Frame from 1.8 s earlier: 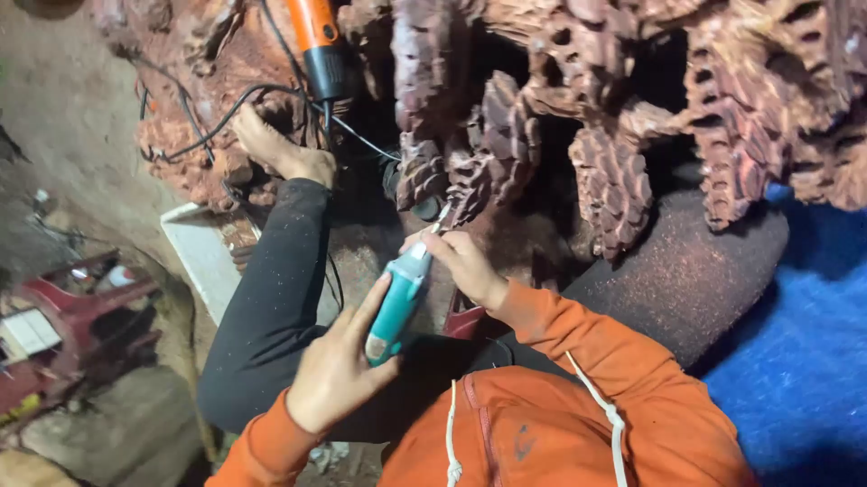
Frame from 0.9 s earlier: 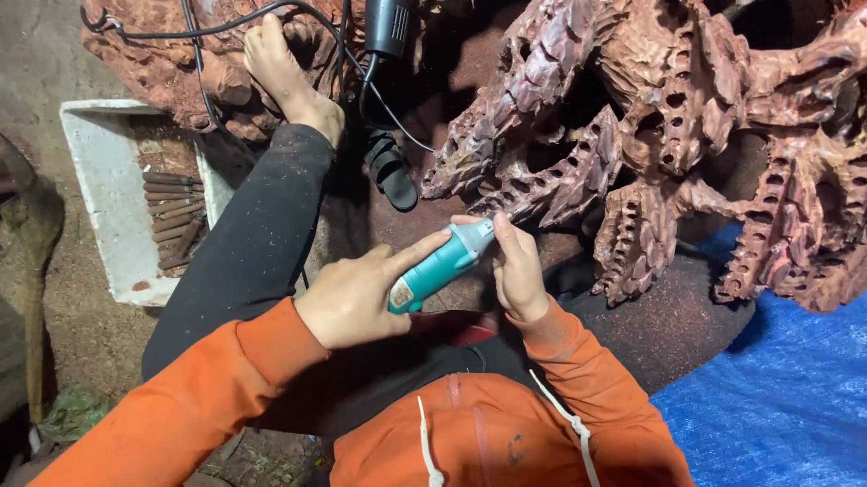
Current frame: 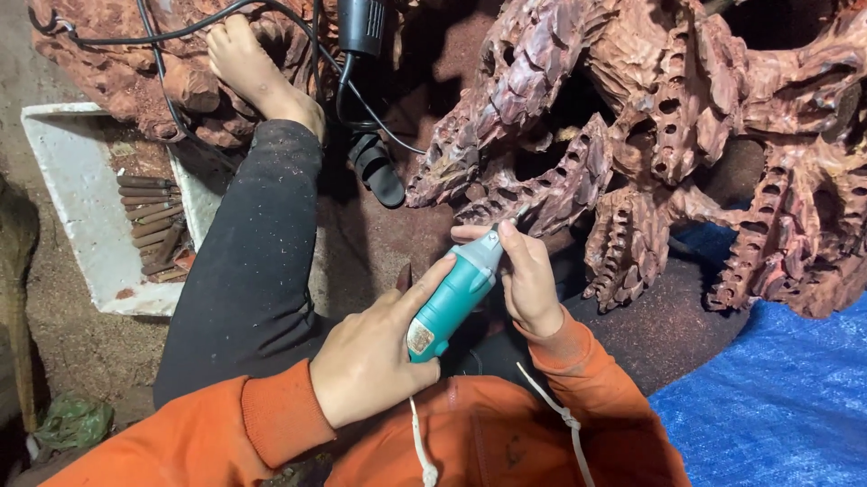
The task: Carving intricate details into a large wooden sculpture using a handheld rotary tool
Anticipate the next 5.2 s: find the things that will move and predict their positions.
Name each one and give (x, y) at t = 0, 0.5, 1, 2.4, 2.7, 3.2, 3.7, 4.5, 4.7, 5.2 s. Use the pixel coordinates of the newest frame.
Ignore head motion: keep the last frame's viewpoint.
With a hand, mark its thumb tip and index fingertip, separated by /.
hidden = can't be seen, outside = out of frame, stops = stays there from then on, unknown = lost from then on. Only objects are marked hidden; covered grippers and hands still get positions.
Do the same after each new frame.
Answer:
teal rotary carving tool: (455, 296) (456, 297) (456, 300) (443, 272) (450, 255) (452, 294) (470, 326) (514, 303) stops
left hand: (429, 367)/(446, 255) (433, 368)/(446, 256) (431, 371)/(448, 261) (397, 326)/(450, 235) (401, 312)/(467, 227) (423, 358)/(451, 256) (454, 392)/(458, 300) (527, 377)/(505, 243) (514, 377)/(502, 250) (520, 381)/(501, 254)
right hand: (508, 223)/(462, 234) (504, 225)/(461, 238) (506, 230)/(463, 236) (515, 221)/(486, 235) (529, 216)/(497, 221) (514, 226)/(471, 239) (517, 259)/(477, 275) (564, 205)/(516, 200) (564, 206)/(510, 209) (559, 208)/(507, 213)

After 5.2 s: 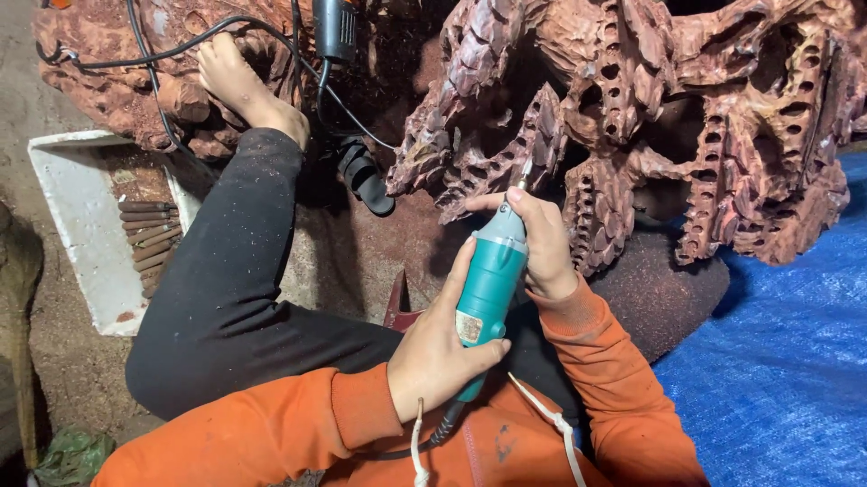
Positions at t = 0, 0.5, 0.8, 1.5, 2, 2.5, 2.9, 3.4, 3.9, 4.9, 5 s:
teal rotary carving tool: (490, 284) (491, 286) (494, 286) (439, 341) (436, 341) (458, 318) (469, 308) (470, 303) (468, 305) (439, 322) (439, 321)
left hand: (495, 352)/(469, 237) (499, 353)/(471, 241) (499, 355)/(474, 241) (449, 401)/(426, 315) (446, 400)/(428, 309) (460, 376)/(442, 293) (463, 362)/(454, 286) (458, 352)/(454, 283) (456, 355)/(454, 287) (437, 366)/(433, 293) (430, 363)/(434, 291)
right hand: (517, 193)/(474, 205) (518, 197)/(474, 208) (522, 197)/(477, 206) (462, 276)/(439, 286) (460, 284)/(433, 292) (484, 255)/(471, 246) (499, 246)/(492, 253) (504, 245)/(501, 263) (499, 248)/(495, 267) (472, 269)/(452, 266) (476, 271)/(454, 268)

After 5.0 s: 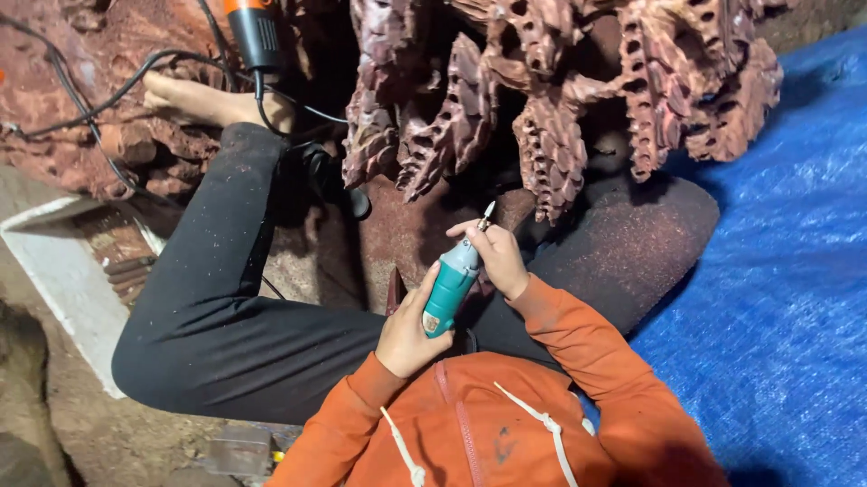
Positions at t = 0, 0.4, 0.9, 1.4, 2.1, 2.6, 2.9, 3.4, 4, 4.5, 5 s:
teal rotary carving tool: (450, 289) (463, 293) (503, 305) (493, 298) (456, 268) (454, 269) (454, 269) (464, 279) (478, 285) (479, 280) (490, 281)
left hand: (452, 333)/(437, 262) (457, 343)/(449, 269) (523, 348)/(487, 265) (505, 353)/(476, 261) (437, 316)/(447, 245) (440, 318)/(442, 245) (438, 317)/(441, 245) (452, 328)/(449, 255) (480, 341)/(462, 258) (484, 337)/(460, 249) (502, 335)/(475, 250)
right hand: (471, 232)/(451, 237) (495, 234)/(480, 254) (511, 222)/(499, 232) (513, 219)/(497, 222) (500, 220)/(478, 216) (494, 216)/(471, 218) (495, 217)/(471, 218) (504, 221)/(477, 224) (506, 218)/(479, 224) (507, 209)/(475, 219) (510, 208)/(480, 218)

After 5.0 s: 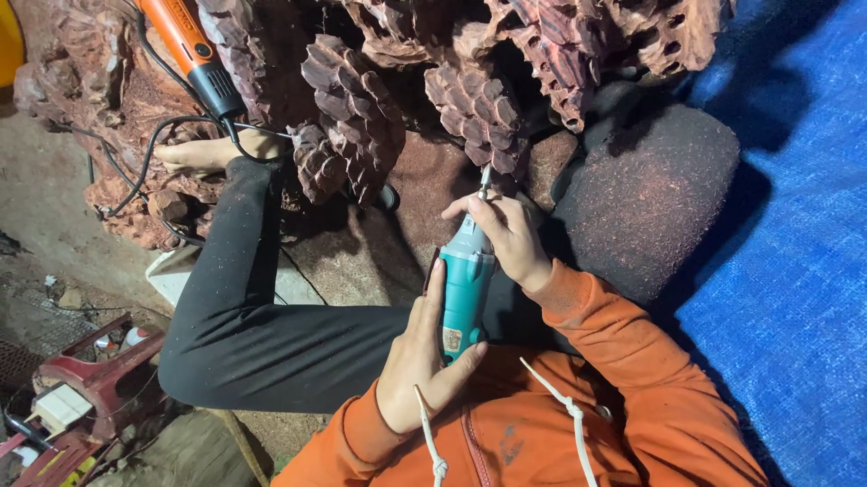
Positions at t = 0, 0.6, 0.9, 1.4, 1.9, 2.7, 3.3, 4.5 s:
teal rotary carving tool: (463, 291) (476, 288) (478, 289) (482, 288) (484, 287) (461, 290) (447, 289) (404, 257)
left hand: (479, 350)/(440, 263) (495, 347)/(452, 261) (497, 347)/(453, 263) (500, 347)/(457, 263) (502, 346)/(461, 262) (471, 348)/(439, 267) (450, 344)/(430, 268) (360, 321)/(422, 228)

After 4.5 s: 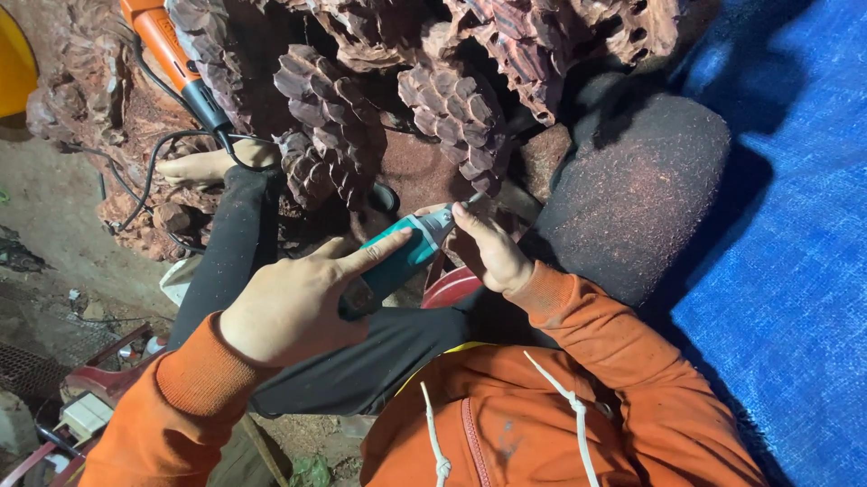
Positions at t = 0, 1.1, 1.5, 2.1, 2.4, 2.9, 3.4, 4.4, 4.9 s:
teal rotary carving tool: (396, 261) (417, 278) (464, 284) (459, 287) (452, 302) (376, 249) (360, 213) (366, 209) (369, 227)
left hand: (352, 327)/(406, 231) (406, 340)/(410, 262) (464, 344)/(451, 264) (464, 343)/(445, 268) (457, 360)/(435, 281) (337, 319)/(368, 225) (309, 261)/(363, 194) (320, 261)/(374, 196) (333, 285)/(372, 213)
right hand: (465, 213)/(443, 214) (455, 217)/(427, 223) (487, 214)/(463, 211) (480, 214)/(454, 210) (468, 228)/(443, 239) (423, 190)/(403, 184) (432, 174)/(404, 166) (446, 168)/(413, 148) (423, 171)/(395, 185)

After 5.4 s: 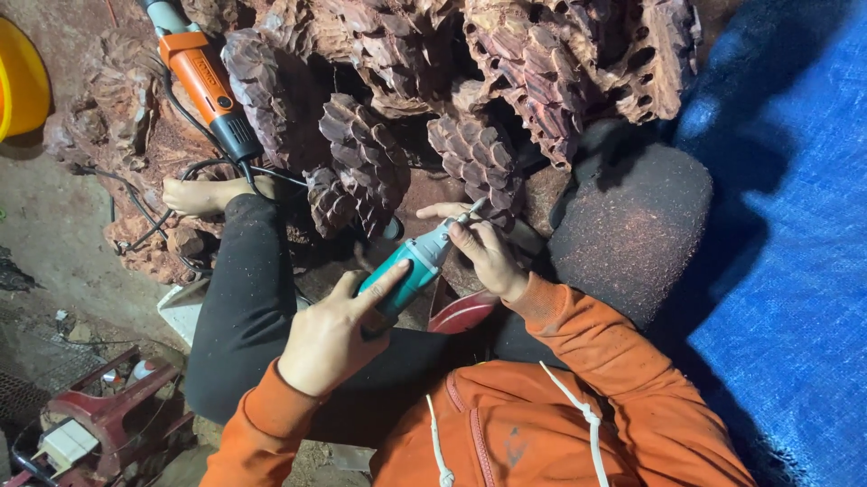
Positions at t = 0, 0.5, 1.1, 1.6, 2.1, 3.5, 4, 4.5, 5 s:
teal rotary carving tool: (401, 277) (409, 291) (413, 294) (433, 300) (439, 298) (460, 326) (456, 320) (442, 309) (400, 311)
left hand: (381, 334)/(401, 264) (397, 352)/(409, 274) (403, 355)/(409, 275) (429, 373)/(419, 276) (440, 373)/(425, 272) (477, 381)/(437, 288) (475, 380)/(433, 288) (452, 368)/(429, 267) (405, 379)/(392, 268)
right hand: (451, 223)/(419, 219) (451, 222)/(420, 217) (459, 221)/(419, 224) (471, 220)/(426, 234) (477, 216)/(430, 234) (467, 223)/(439, 251) (464, 218)/(434, 250) (479, 208)/(436, 237) (434, 211)/(415, 238)

